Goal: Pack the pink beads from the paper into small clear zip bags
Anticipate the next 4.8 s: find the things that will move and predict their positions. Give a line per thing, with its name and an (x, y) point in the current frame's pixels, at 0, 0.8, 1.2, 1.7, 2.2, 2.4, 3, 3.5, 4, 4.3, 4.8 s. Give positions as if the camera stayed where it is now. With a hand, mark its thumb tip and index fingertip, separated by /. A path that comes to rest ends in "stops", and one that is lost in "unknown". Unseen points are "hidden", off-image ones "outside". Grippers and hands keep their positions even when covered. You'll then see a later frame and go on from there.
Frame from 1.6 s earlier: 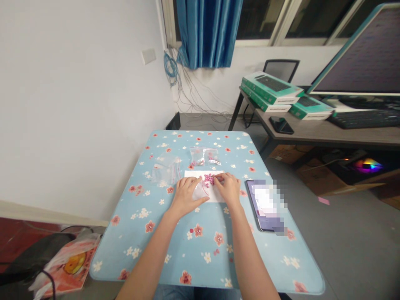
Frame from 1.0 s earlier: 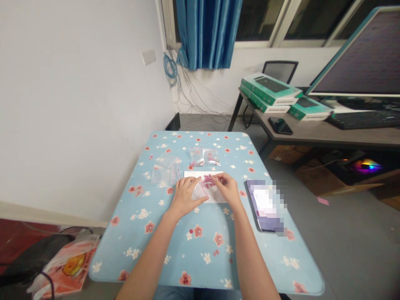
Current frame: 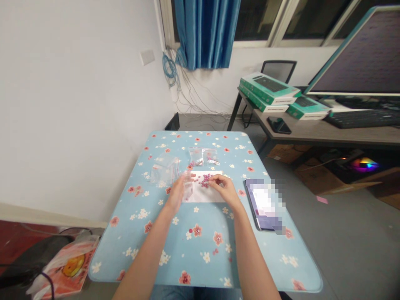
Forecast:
small clear zip bag: (188, 188) (197, 191) (198, 191) (199, 192) (199, 193) (199, 193) (197, 193) (197, 188) (208, 173) (211, 157) (210, 156)
left hand: (185, 175)/(193, 173) (193, 179)/(195, 184) (195, 180)/(196, 184) (198, 183)/(198, 185) (199, 185)/(198, 186) (200, 185)/(198, 188) (196, 184)/(196, 187) (190, 179)/(197, 185) (186, 177)/(187, 175) (193, 181)/(192, 180) (195, 183)/(195, 182)
right hand: (209, 181)/(208, 182) (205, 181)/(208, 187) (203, 181)/(205, 184) (201, 183)/(202, 186) (202, 183)/(203, 188) (201, 184)/(203, 189) (206, 182)/(208, 187) (203, 187)/(204, 187) (213, 171)/(214, 172) (217, 154)/(219, 154) (220, 170)/(219, 169)

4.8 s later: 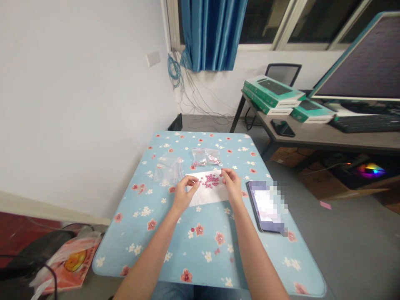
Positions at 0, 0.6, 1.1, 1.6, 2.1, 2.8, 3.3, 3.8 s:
small clear zip bag: hidden hidden (174, 171) (175, 176) (176, 179) (191, 186) (195, 188) (196, 188)
left hand: (198, 183)/(197, 182) (190, 180)/(189, 179) (183, 180)/(178, 171) (186, 186)/(178, 169) (188, 187)/(179, 173) (206, 191)/(194, 181) (201, 190)/(199, 184) (202, 189)/(198, 183)
right hand: (222, 171)/(221, 170) (221, 176)/(220, 174) (222, 180)/(220, 178) (216, 189)/(214, 188) (212, 190)/(211, 190) (211, 187)/(210, 188) (201, 189)/(200, 189) (205, 186)/(203, 185)

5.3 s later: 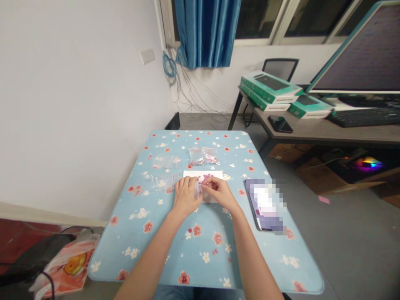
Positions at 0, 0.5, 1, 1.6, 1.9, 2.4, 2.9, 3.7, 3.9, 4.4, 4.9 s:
small clear zip bag: (194, 188) (194, 188) (194, 188) (194, 188) (194, 188) (194, 189) (194, 189) (194, 189) (194, 189) (183, 185) (169, 186)
left hand: (199, 192)/(198, 181) (197, 190)/(196, 180) (197, 190)/(196, 180) (198, 191)/(197, 180) (199, 192)/(198, 180) (199, 191)/(198, 180) (198, 190)/(197, 182) (198, 190)/(197, 182) (198, 191)/(197, 182) (191, 183)/(187, 176) (162, 173)/(167, 170)
right hand: (204, 186)/(204, 186) (215, 184)/(214, 183) (213, 186)/(214, 187) (204, 188)/(203, 187) (200, 190)/(199, 189) (215, 184)/(212, 182) (215, 186)/(212, 185) (202, 188)/(201, 187) (199, 190)/(198, 189) (209, 184)/(207, 182) (212, 185)/(210, 183)

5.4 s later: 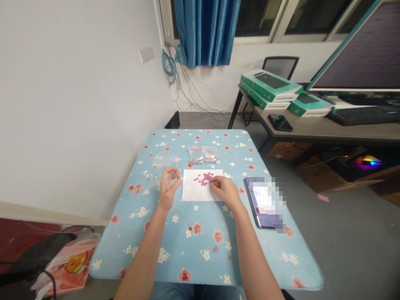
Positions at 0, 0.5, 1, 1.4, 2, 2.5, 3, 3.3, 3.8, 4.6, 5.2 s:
small clear zip bag: (173, 181) (196, 189) stops
left hand: (180, 179)/(178, 172) (201, 191)/(201, 183) stops
right hand: (213, 184)/(210, 183) (207, 183)/(207, 183) (205, 185)/(203, 185) (211, 184)/(207, 181) (209, 183)/(208, 183) (203, 186)/(202, 185) (202, 187)/(201, 185) (210, 184)/(208, 182) (207, 186)/(206, 185) (201, 188)/(201, 187) (206, 184)/(205, 183)

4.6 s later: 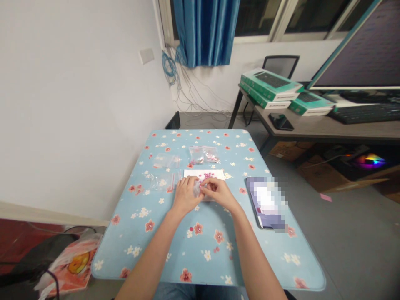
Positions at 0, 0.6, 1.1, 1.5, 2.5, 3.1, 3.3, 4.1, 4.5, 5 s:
small clear zip bag: (196, 188) (197, 189) (197, 189) (197, 189) (195, 189) (188, 193) (194, 197) (196, 196) (197, 195) (200, 193)
left hand: (200, 191)/(199, 181) (202, 190)/(199, 181) (202, 189)/(199, 181) (202, 189)/(199, 181) (199, 190)/(199, 181) (186, 175)/(194, 175) (194, 178)/(204, 180) (195, 180)/(206, 180) (198, 182)/(206, 182) (198, 182)/(196, 182)
right hand: (202, 188)/(201, 187) (207, 185)/(206, 183) (208, 185)/(205, 183) (208, 185)/(205, 184) (200, 188)/(199, 186) (204, 181)/(203, 178) (202, 182)/(201, 180) (203, 182)/(203, 181) (205, 183)/(205, 185) (208, 181)/(209, 184)

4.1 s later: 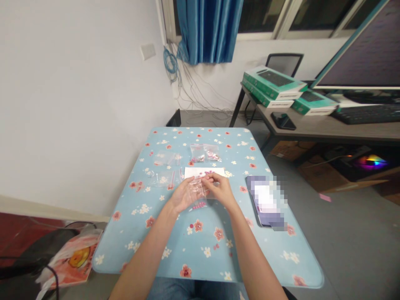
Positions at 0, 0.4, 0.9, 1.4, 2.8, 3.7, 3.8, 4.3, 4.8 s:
small clear zip bag: (196, 193) (197, 192) (201, 190) (202, 191) (199, 195) (203, 193) (203, 193) (199, 186) (216, 152)
left hand: (196, 177)/(207, 178) (199, 180)/(206, 180) (199, 180)/(197, 180) (199, 181)/(197, 180) (201, 184)/(200, 185) (198, 183)/(196, 184) (197, 182)/(195, 184) (192, 178)/(190, 180) (186, 173)/(185, 170)
right hand: (204, 180)/(203, 179) (206, 181)/(206, 182) (209, 179)/(210, 182) (207, 180)/(208, 182) (203, 183)/(204, 184) (209, 182)/(211, 183) (209, 182)/(212, 184) (205, 188)/(206, 188) (221, 155)/(222, 155)

